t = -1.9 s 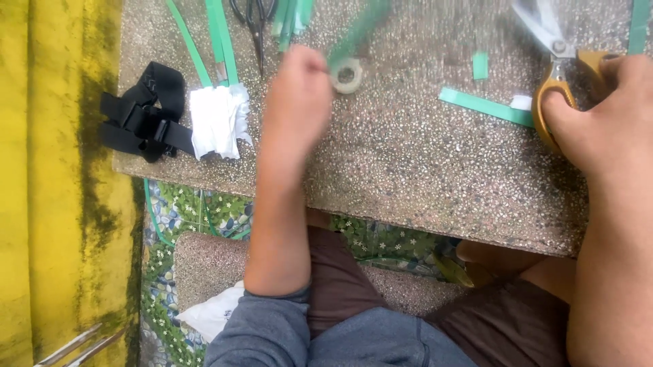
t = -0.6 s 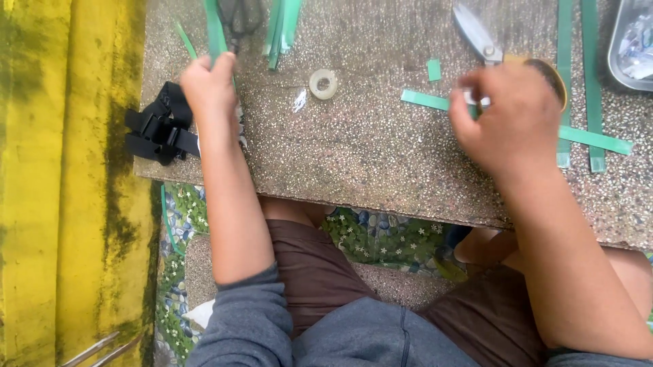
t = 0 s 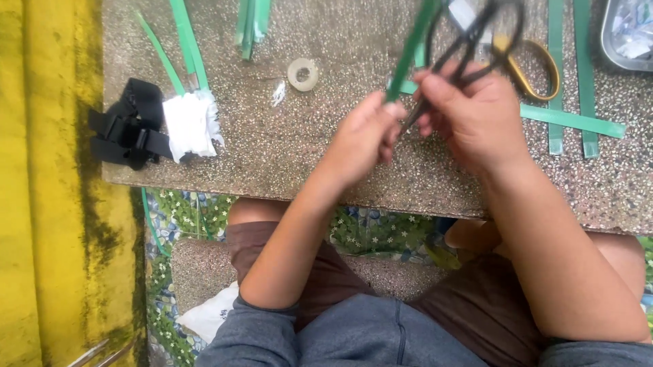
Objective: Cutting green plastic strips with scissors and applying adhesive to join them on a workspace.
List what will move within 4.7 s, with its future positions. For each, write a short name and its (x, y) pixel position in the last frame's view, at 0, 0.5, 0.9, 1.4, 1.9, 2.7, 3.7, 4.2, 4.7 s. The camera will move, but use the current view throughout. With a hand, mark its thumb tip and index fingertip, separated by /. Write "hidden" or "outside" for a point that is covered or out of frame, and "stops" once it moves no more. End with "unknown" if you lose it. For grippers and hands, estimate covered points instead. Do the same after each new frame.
dark green plastic strip: (415, 41) (397, 63) (373, 66) (380, 91) stops
black scissors: (464, 56) (470, 64) (453, 80) (428, 108) (404, 134) (424, 130) (426, 131) stops
left hand: (399, 110)/(405, 120) (385, 131)/(382, 118) (382, 164)/(389, 102) (387, 153)/(387, 97) (391, 147)/(386, 99) stops
right hand: (424, 83)/(419, 85) (424, 81)/(426, 68) (409, 98)/(411, 88) (384, 122)/(388, 116) (374, 129)/(373, 137) (381, 133)/(387, 117) (382, 129)/(387, 120) (380, 132)/(386, 124) (382, 129)/(389, 118)

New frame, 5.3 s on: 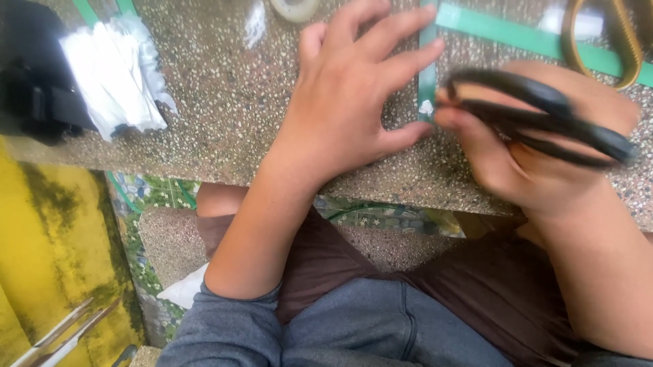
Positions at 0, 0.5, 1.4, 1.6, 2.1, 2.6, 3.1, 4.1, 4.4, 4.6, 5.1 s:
black scissors: (518, 117) (505, 119) (534, 123) (528, 133) (523, 130) (531, 130) (520, 131) (504, 115) (497, 120) (497, 122) (501, 125)
left hand: (424, 128)/(439, 45) (426, 126)/(442, 44) (424, 128)/(439, 45) (428, 124)/(440, 44) (430, 124)/(439, 44) (432, 123)/(439, 45) (432, 122)/(437, 48) (438, 120)/(440, 47) (427, 121)/(439, 46) stops
right hand: (438, 103)/(450, 82) (425, 111)/(448, 88) (444, 112)/(455, 98) (438, 115)/(446, 103) (434, 108)/(442, 100) (438, 112)/(447, 94) (429, 113)/(444, 104) (429, 99)/(452, 72) (424, 112)/(438, 104) (421, 114)/(437, 103) (427, 113)/(438, 98)

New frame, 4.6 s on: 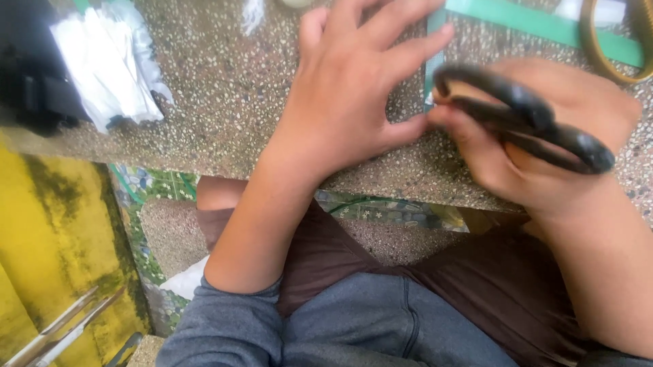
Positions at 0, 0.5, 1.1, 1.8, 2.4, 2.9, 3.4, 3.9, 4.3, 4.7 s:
black scissors: (510, 116) (514, 119) (537, 137) (538, 136) (512, 115) (546, 128) (543, 140) (525, 126) (534, 120) (519, 111)
right hand: (428, 108)/(445, 95) (434, 106)/(447, 90) (445, 109)/(454, 97) (444, 110)/(465, 98) (430, 104)/(448, 89) (449, 104)/(467, 86) (445, 110)/(462, 87) (435, 104)/(447, 88) (443, 101)/(458, 83) (440, 92)/(467, 71)

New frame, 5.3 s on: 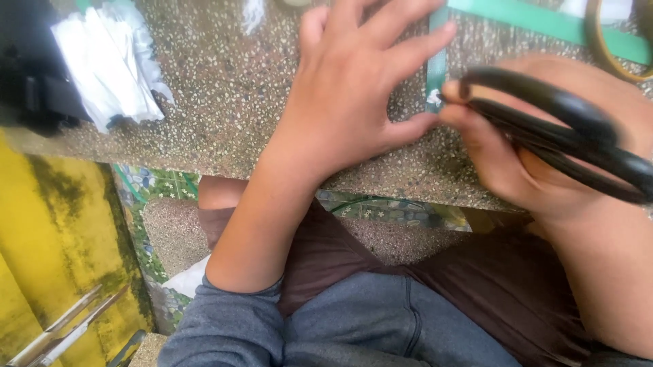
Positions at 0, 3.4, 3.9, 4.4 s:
left hand: (439, 113)/(451, 27) (439, 119)/(427, 116) (446, 103)/(439, 91) outside

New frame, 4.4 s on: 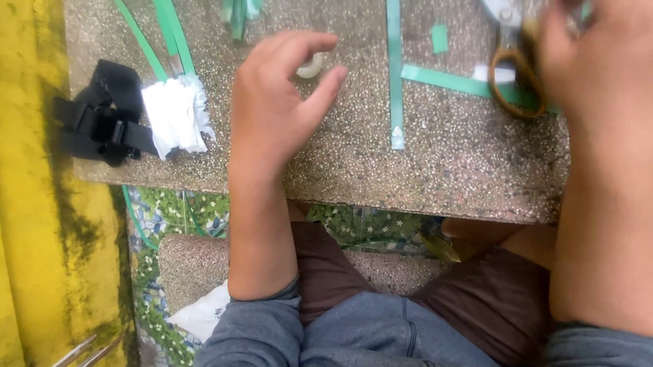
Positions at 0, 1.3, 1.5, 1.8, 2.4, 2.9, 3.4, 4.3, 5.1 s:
dark green plastic strip: (394, 49) (398, 36) (397, 45) (397, 47) (398, 48) (398, 50) (400, 99) (319, 346) (392, 221)
light green plastic strip: (518, 97) (518, 97) (518, 97) (518, 97) (518, 97) (518, 97) (547, 101) (541, 119) (517, 115)
left hand: (339, 66)/(335, 43) (401, 144)/(407, 76) (402, 135)/(403, 72) (394, 115)/(400, 69) (391, 100)/(406, 86) (392, 127)/(405, 94) (389, 224)/(395, 170) (305, 331)/(316, 330) (396, 179)/(399, 170)
right hand: (537, 13)/(542, 27) (464, 87)/(466, 73) (467, 89)/(471, 74) (470, 88)/(476, 73) (462, 84)/(467, 69) (458, 85)/(466, 72) (466, 85)/(470, 75) (444, 108)/(454, 123) (440, 112)/(438, 108)

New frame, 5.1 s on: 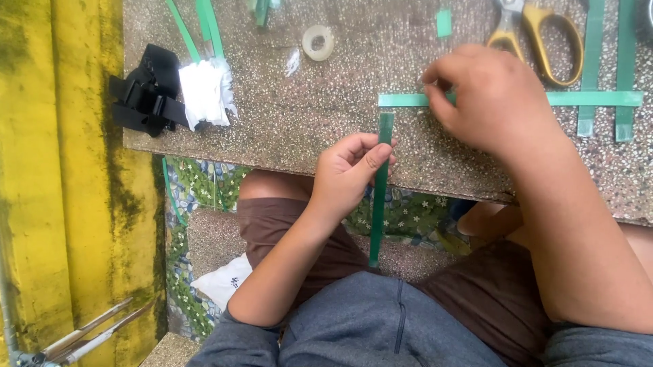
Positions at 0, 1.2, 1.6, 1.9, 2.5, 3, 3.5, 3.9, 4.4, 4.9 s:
dark green plastic strip: (381, 189) (237, 63) (262, 35) (326, 55) (338, 87) (332, 80) (300, 76) (303, 80) (306, 77) (307, 70)
small white glue bottle: hidden hidden hidden hidden hidden hidden (420, 90) (438, 90) (445, 104) (441, 111)
left hand: (385, 149)/(391, 144) (191, 8)/(217, 15) (263, 45)/(286, 34) (353, 46)/(357, 49) (378, 79)/(414, 71) (387, 67)/(393, 75) (343, 48)/(351, 57) (352, 63)/(343, 72) (366, 64)/(358, 58) (362, 61)/(360, 45)

